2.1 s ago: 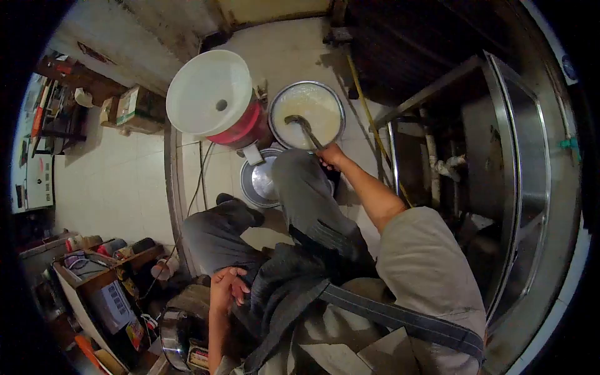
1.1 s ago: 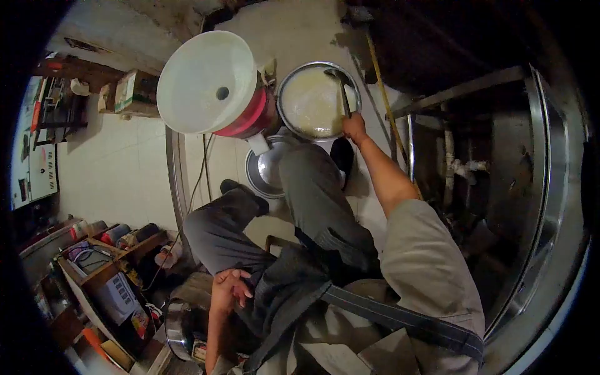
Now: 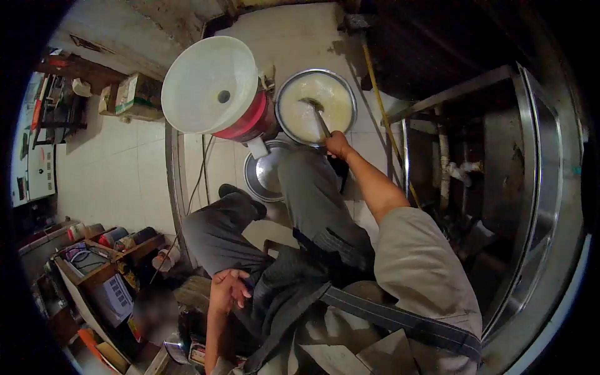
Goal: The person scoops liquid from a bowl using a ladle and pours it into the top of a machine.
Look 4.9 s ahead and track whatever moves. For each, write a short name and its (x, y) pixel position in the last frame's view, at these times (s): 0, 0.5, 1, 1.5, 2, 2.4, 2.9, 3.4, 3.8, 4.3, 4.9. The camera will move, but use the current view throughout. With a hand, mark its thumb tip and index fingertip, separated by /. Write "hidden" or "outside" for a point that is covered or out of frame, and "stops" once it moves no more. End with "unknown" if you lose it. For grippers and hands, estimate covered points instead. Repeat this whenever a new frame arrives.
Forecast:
long-handled metal ladle: (319, 116) (319, 132) (333, 118) (339, 115) (333, 124) (338, 130) (352, 115) (276, 97) (222, 141) (223, 139) (241, 128)
left hand: (234, 270)/(246, 277) (234, 273)/(246, 278) (235, 270)/(246, 277) (233, 269)/(244, 276) (234, 269)/(245, 275) (236, 273)/(246, 276) (264, 275)/(260, 266) (244, 264)/(249, 260) (217, 250)/(229, 243) stops
right hand: (323, 139)/(326, 143) (325, 152)/(329, 155) (341, 147)/(344, 152) (348, 146)/(353, 143) (338, 144)/(343, 151) (353, 152)/(351, 157) (383, 144)/(375, 151) (366, 141)/(339, 150) (293, 177)/(286, 179) (293, 186)/(289, 182) (315, 184)/(309, 178)

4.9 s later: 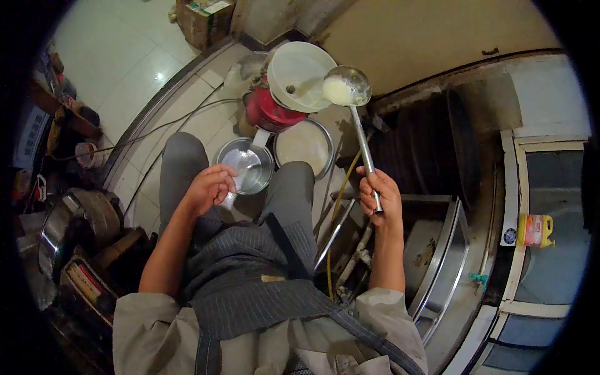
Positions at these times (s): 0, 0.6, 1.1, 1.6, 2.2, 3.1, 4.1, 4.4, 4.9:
long-handled metal ladle: (358, 125) (355, 123) (354, 124) (350, 127) (364, 136) (311, 169) (356, 163) (382, 131) (344, 123)
left hand: (225, 172)/(234, 175) (224, 173)/(234, 174) (225, 174)/(234, 175) (224, 173)/(235, 174) (197, 170)/(210, 165) (177, 184)/(189, 183) (203, 172)/(218, 171) (208, 171)/(220, 170) (201, 171)/(218, 175)
right hand: (373, 172)/(361, 171) (368, 170)/(358, 169) (359, 174)/(352, 171) (350, 180)/(348, 180) (361, 184)/(353, 173) (303, 190)/(302, 193) (358, 186)/(352, 187) (393, 170)/(380, 167) (367, 161)/(352, 160)

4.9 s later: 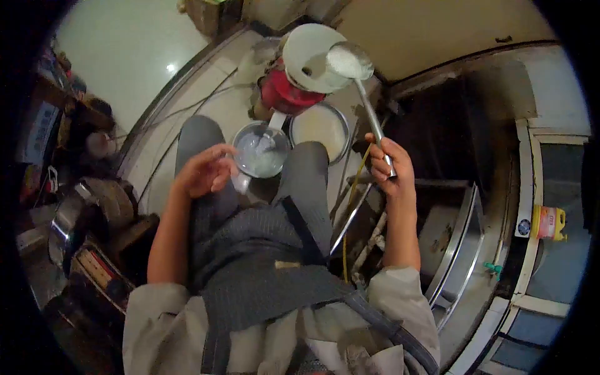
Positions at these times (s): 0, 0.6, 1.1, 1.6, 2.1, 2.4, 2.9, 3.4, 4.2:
long-handled metal ladle: (365, 97) (363, 98) (363, 96) (364, 96) (364, 96) (365, 96) (364, 98) (359, 95) (344, 149)
right hand: (388, 136)/(372, 135) (382, 137)/(368, 136) (379, 137)/(367, 137) (378, 138)/(367, 137) (375, 139)/(366, 137) (372, 139)/(365, 137) (365, 144)/(360, 142) (354, 155)/(353, 148) (334, 171)/(338, 172)

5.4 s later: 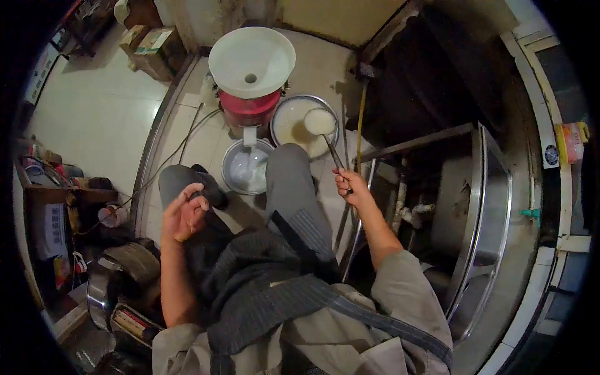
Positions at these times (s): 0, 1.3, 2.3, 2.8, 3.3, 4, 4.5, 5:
long-handled metal ladle: (330, 144) (276, 88) (277, 91) (279, 94) (279, 93) (278, 92) (281, 91) (283, 89)
left hand: (180, 194)/(199, 186) (172, 197)/(191, 189) stops
right hand: (341, 168)/(335, 171) (320, 123)/(307, 128) (318, 130)/(306, 133) (315, 133)/(306, 136) (313, 135)/(307, 136) stops

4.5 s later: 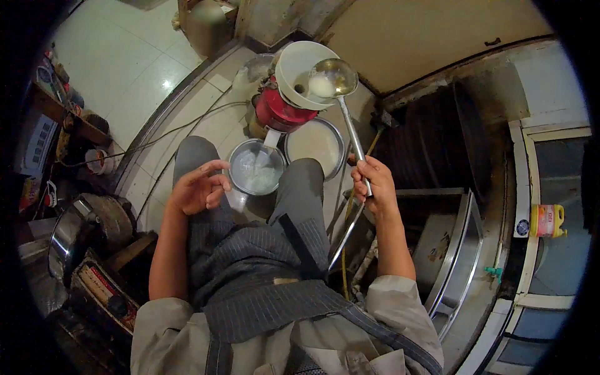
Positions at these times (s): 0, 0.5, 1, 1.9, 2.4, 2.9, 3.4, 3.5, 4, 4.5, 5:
long-handled metal ladle: (347, 115) (349, 115) (351, 114) (351, 153) (327, 172) (332, 175) (362, 165) (371, 159) (390, 121) (355, 116) (351, 118)
left hand: (205, 166)/(227, 165) (204, 166)/(227, 165) (206, 164)/(227, 164) (192, 169)/(206, 163) (195, 181)/(207, 169) (212, 165)/(232, 162) (215, 166)/(234, 164) (215, 166)/(234, 165) (210, 164)/(229, 164) stops
right hand: (360, 162)/(353, 158) (359, 161)/(353, 159) (353, 165)/(351, 167) (340, 181)/(344, 178) (317, 185)/(317, 191) (328, 194)/(326, 198) (365, 191)/(360, 192) (376, 187)/(370, 188) (410, 158)/(396, 157) (380, 153)/(365, 154) (376, 153)/(362, 156)

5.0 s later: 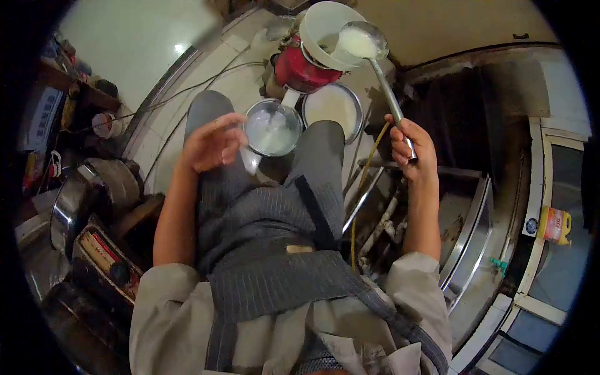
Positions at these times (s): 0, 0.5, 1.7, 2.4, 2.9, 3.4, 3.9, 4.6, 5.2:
long-handled metal ladle: (382, 79) (380, 79) (384, 80) (384, 78) (382, 77) (379, 77) (369, 123) (340, 136) (372, 134)
left hand: (222, 119)/(245, 118) (222, 118)/(245, 118) (221, 119)/(244, 119) (221, 119)/(243, 119) (222, 118)/(245, 119) (225, 118)/(247, 118) (226, 114)/(247, 114) (233, 113)/(255, 114) (225, 115)/(246, 114)
right hand: (406, 119)/(391, 120) (404, 120)/(389, 119) (398, 124)/(388, 123) (393, 125)/(386, 122) (385, 130)/(381, 128) (375, 144)/(378, 133) (357, 146)/(357, 146) (334, 155)/(335, 161) (372, 159)/(366, 159)

